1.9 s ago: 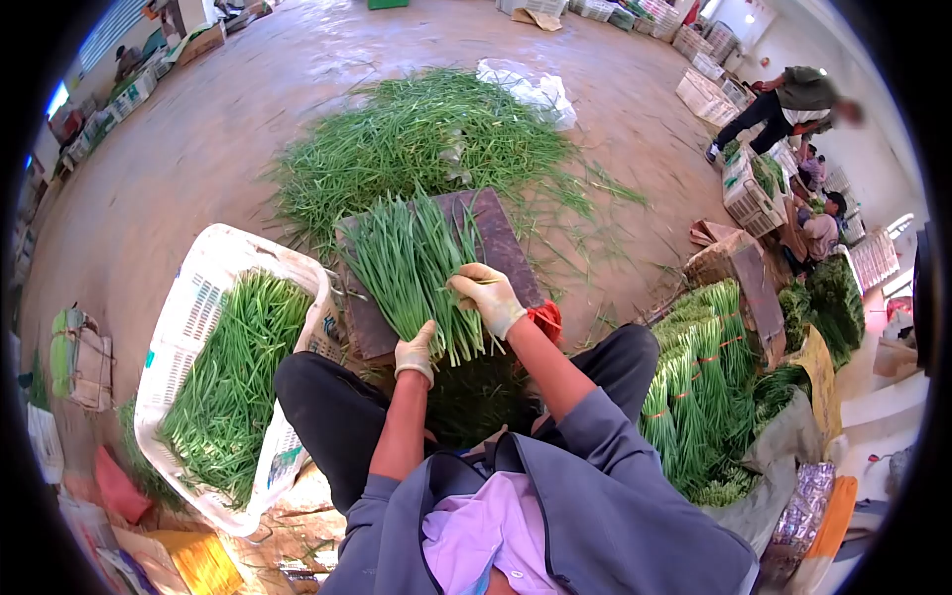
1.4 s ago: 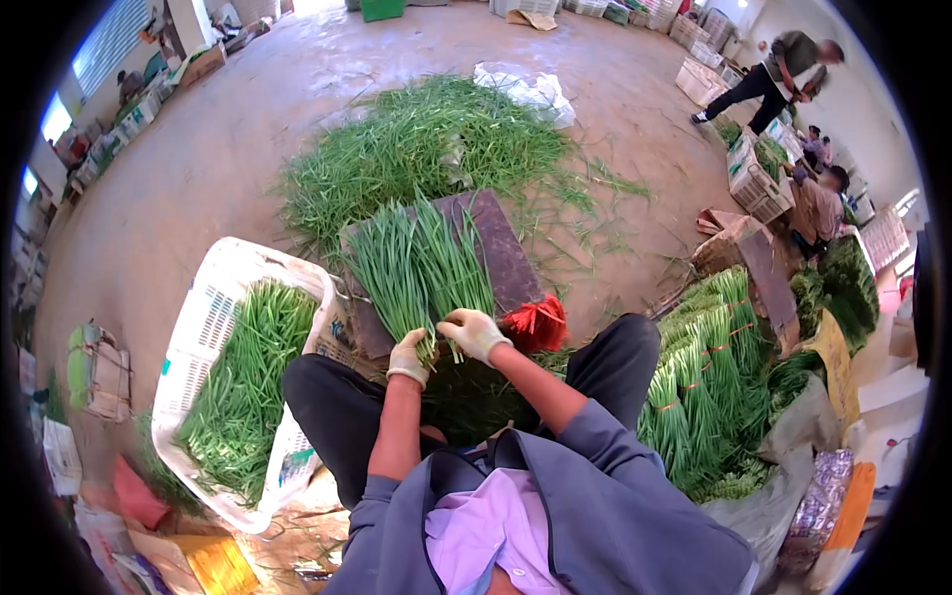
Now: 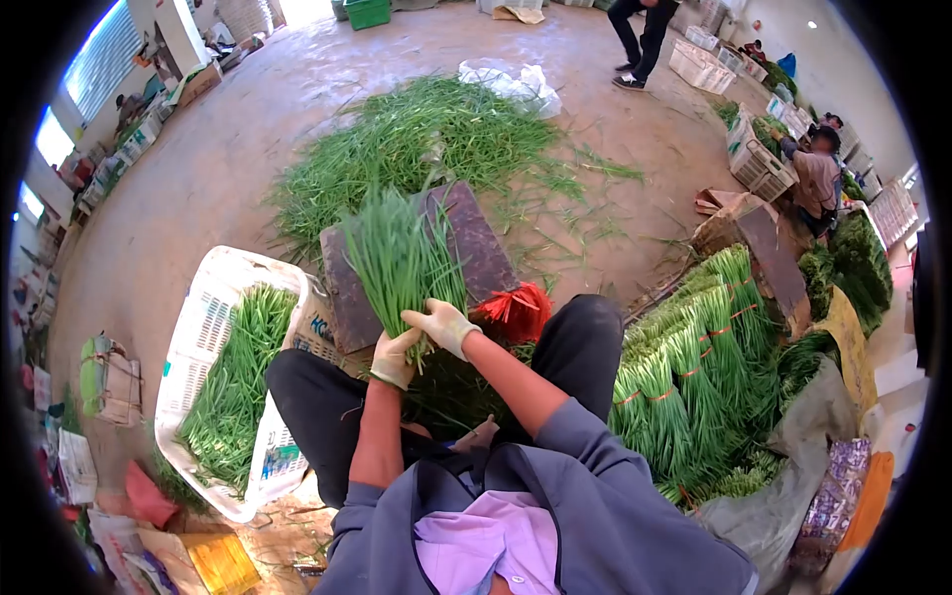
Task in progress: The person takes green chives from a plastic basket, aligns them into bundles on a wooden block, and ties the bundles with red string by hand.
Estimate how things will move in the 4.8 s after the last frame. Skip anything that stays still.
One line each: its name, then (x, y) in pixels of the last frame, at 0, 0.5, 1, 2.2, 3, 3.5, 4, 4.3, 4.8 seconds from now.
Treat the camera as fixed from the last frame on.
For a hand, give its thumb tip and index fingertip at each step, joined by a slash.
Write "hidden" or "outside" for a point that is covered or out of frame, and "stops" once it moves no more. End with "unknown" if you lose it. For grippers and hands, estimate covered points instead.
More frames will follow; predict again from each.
bunch of green chives: (390, 271) (405, 264) (419, 264) (353, 283) (398, 275) (355, 294) (380, 301) (374, 304) (369, 300)
left hand: (416, 328)/(415, 310) (402, 304)/(413, 296) (404, 307)/(400, 302) (387, 301)/(381, 292) (412, 303)/(417, 294) (386, 306)/(383, 295) (392, 331)/(417, 311) (387, 333)/(396, 310) (381, 341)/(389, 328)
right hand: (407, 317)/(418, 317) (417, 291)/(421, 302) (422, 301)/(419, 294) (457, 214)/(458, 215) (450, 121)/(449, 119) (458, 202)/(455, 201) (368, 283)/(365, 280) (400, 264)/(400, 260) (440, 218)/(445, 220)

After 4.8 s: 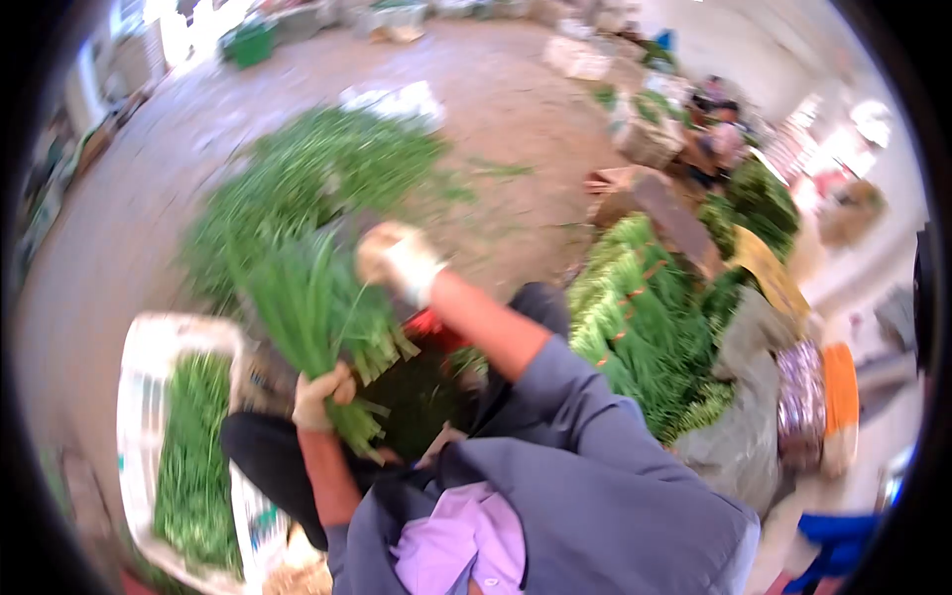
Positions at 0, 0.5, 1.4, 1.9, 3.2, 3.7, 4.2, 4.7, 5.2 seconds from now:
bunch of green chives: (312, 336) (282, 353) (322, 336) (292, 349) (302, 335) (294, 338) (292, 339) (292, 338) (298, 331)
smaller bunch of green chives: (369, 318) (336, 301) stops
left hand: (335, 374)/(337, 360) (324, 362)/(316, 358) (354, 356)/(345, 351) (332, 363)/(315, 357) (341, 355)/(336, 351) (329, 354)/(327, 353) (323, 353)/(324, 352) (330, 353)/(329, 354) (329, 351)/(332, 345)
right hand: (366, 242)/(370, 243) (371, 341)/(383, 329) (367, 375)/(367, 374) (371, 366)/(381, 357) (356, 385)/(353, 369) (380, 378)/(381, 369) (415, 408)/(416, 392) (381, 373)/(388, 379) (352, 353)/(360, 344)

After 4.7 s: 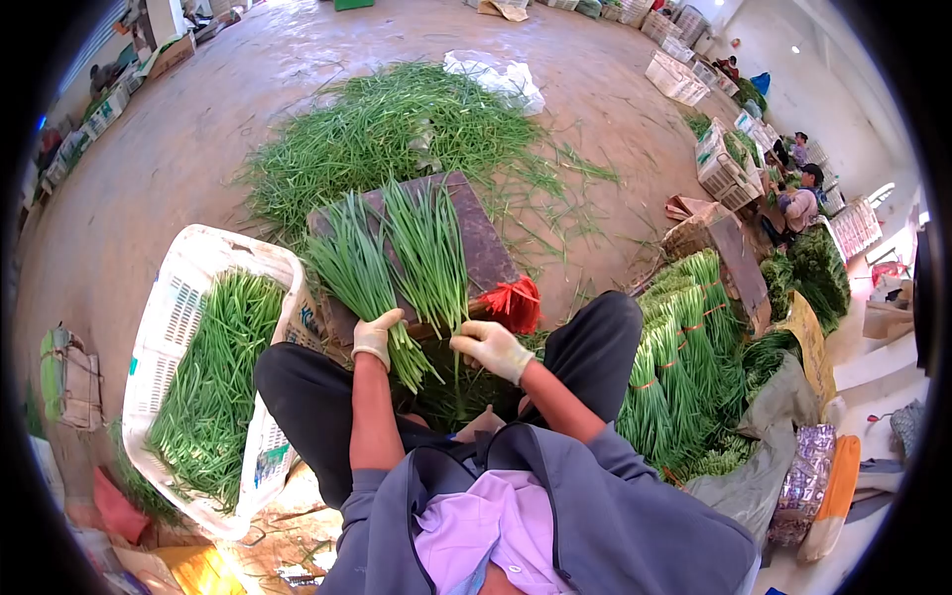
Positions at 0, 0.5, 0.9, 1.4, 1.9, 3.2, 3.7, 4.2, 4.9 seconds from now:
bunch of green chives: (361, 283) (372, 277) (334, 272) (339, 278) (406, 279) (373, 151) (372, 228) (350, 212) (295, 243)
smaller bunch of green chives: (428, 256) (428, 256) (428, 256) (406, 244) hidden hidden hidden hidden hidden
left hand: (398, 308)/(395, 308) (400, 306)/(404, 300) (382, 300)/(374, 290) (385, 302)/(375, 296) (420, 310)/(425, 301) (432, 236)/(408, 197) (446, 249)/(416, 203) (429, 240)/(398, 203) (274, 220)/(273, 211)
right hand: (453, 342)/(457, 350) (428, 314)/(435, 306) (440, 274)/(479, 254) (440, 283)/(444, 271) (414, 297)/(414, 285) (426, 273)/(419, 207) (407, 247)/(410, 211) (399, 253)/(393, 235) (437, 327)/(447, 328)

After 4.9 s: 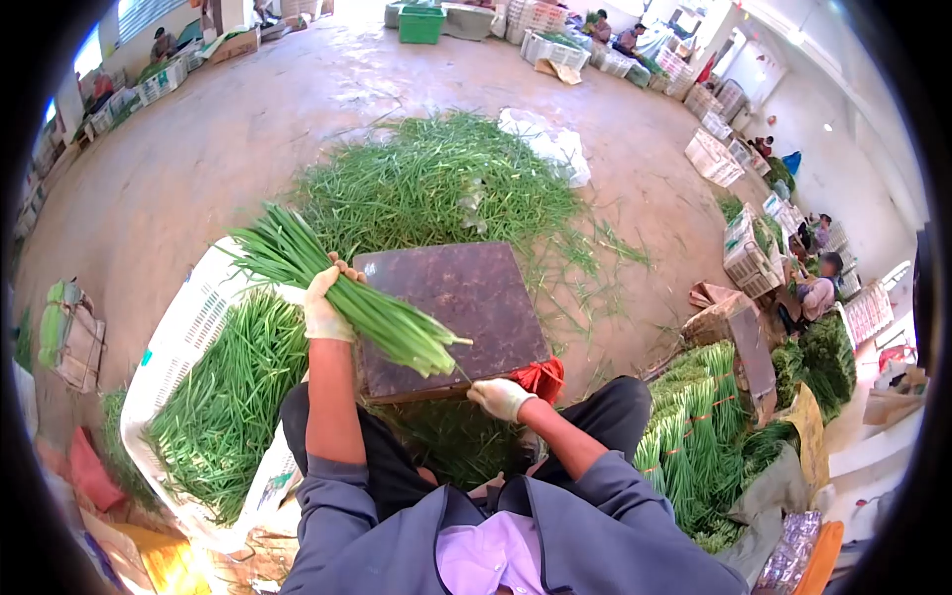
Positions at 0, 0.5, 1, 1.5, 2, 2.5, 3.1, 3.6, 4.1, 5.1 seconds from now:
bunch of green chives: (348, 295) (344, 310) (333, 314) (339, 308) (362, 301) (369, 305) (372, 306) (382, 301) (412, 304) (463, 315)
left hand: (331, 267)/(330, 256) (320, 301)/(345, 256) (308, 303)/(335, 252) (311, 282)/(321, 248) (335, 271)/(345, 256) (329, 277)/(340, 272) (331, 278)/(346, 276) (385, 291)/(391, 271) (425, 310)/(432, 289) (474, 359)/(474, 351)
right hand: (468, 395)/(476, 396) (485, 387)/(485, 360) (489, 403)/(483, 373) (484, 427)/(481, 410) (461, 324)/(470, 289) (457, 355)/(459, 351) (486, 331)/(488, 329) (432, 398)/(456, 325) (467, 377)/(471, 332) (498, 298)/(497, 293)

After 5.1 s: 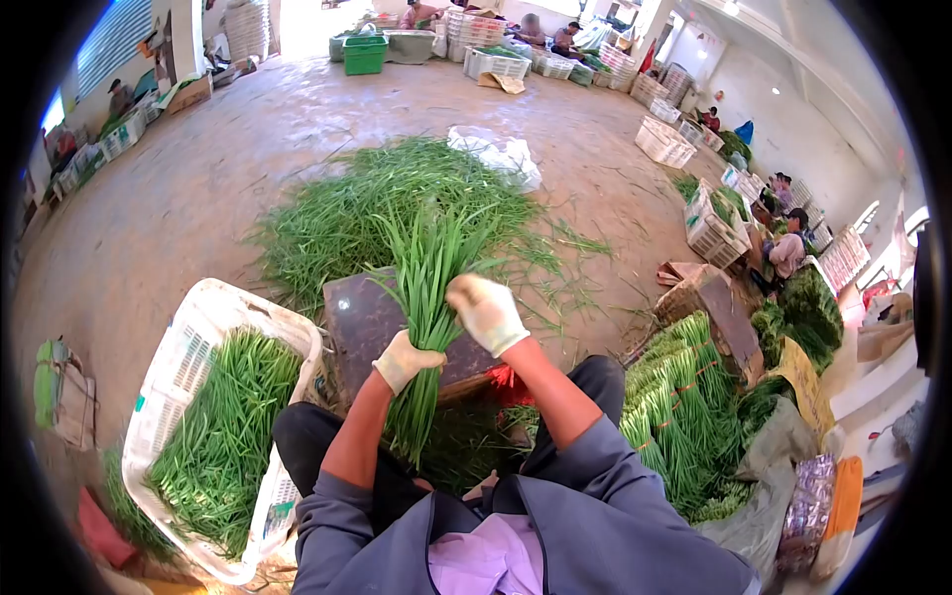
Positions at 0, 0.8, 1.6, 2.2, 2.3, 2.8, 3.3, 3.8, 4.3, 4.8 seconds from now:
bunch of green chives: (425, 318) (424, 320) (424, 319) (426, 312) (431, 310) (433, 308) (438, 306) (441, 310) (386, 298) (379, 310)
left hand: (442, 357)/(441, 351) (440, 354)/(442, 346) (440, 351)/(442, 338) (431, 342)/(427, 336) (434, 338)/(426, 330) (430, 346)/(411, 320) (431, 347)/(412, 322) (427, 334)/(422, 322) (411, 327)/(411, 308) (399, 319)/(400, 307)
right hand: (453, 296)/(452, 291) (468, 316)/(462, 312) (457, 302)/(454, 299) (419, 338)/(421, 334) (418, 325)/(423, 316) (435, 378)/(441, 382) (471, 271)/(474, 268) (413, 323)/(417, 330) (435, 391)/(452, 320) (415, 406)/(416, 363)

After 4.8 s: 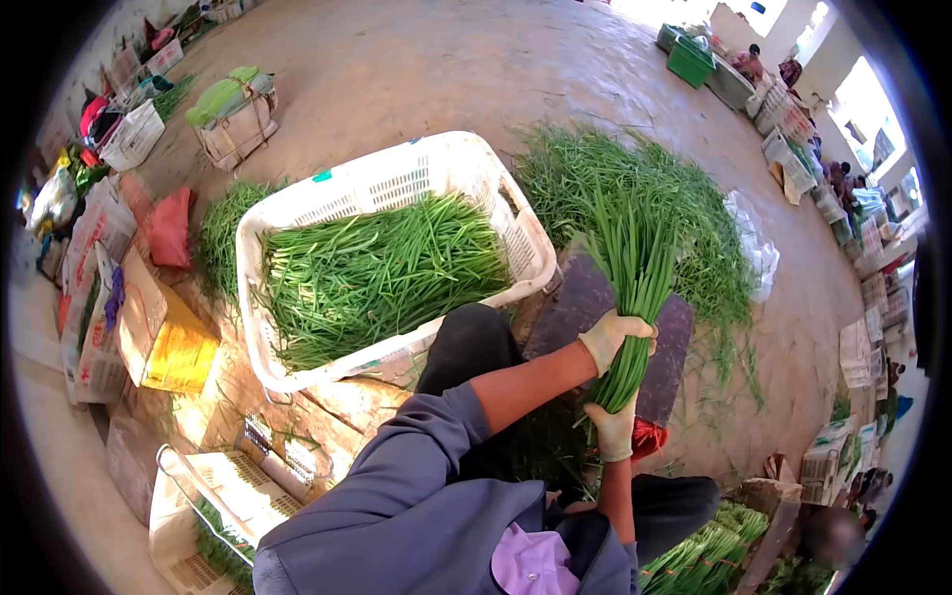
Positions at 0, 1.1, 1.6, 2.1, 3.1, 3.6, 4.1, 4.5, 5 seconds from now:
bunch of green chives: (634, 303) (642, 359) (600, 334) (602, 335) (601, 335) (600, 329) (596, 308) (607, 307) (646, 304)
piece of red string: hidden hidden hidden hidden (669, 466) (686, 409) (670, 360) (656, 347) (666, 353)
left hand: (647, 327)/(652, 317) (600, 390)/(598, 401) (595, 380)/(592, 376) (600, 382)/(595, 372) (602, 381)/(597, 369) (608, 365)/(603, 359) (598, 356)/(597, 344) (603, 364)/(602, 354) (647, 349)/(645, 337)
right hand: (587, 401)/(617, 369) (607, 405)/(603, 393) (606, 475)/(607, 466) (631, 455)/(634, 456) (688, 465)/(682, 478) (707, 414)/(693, 413) (632, 375)/(630, 373) (614, 349)/(621, 342) (662, 350)/(664, 343)

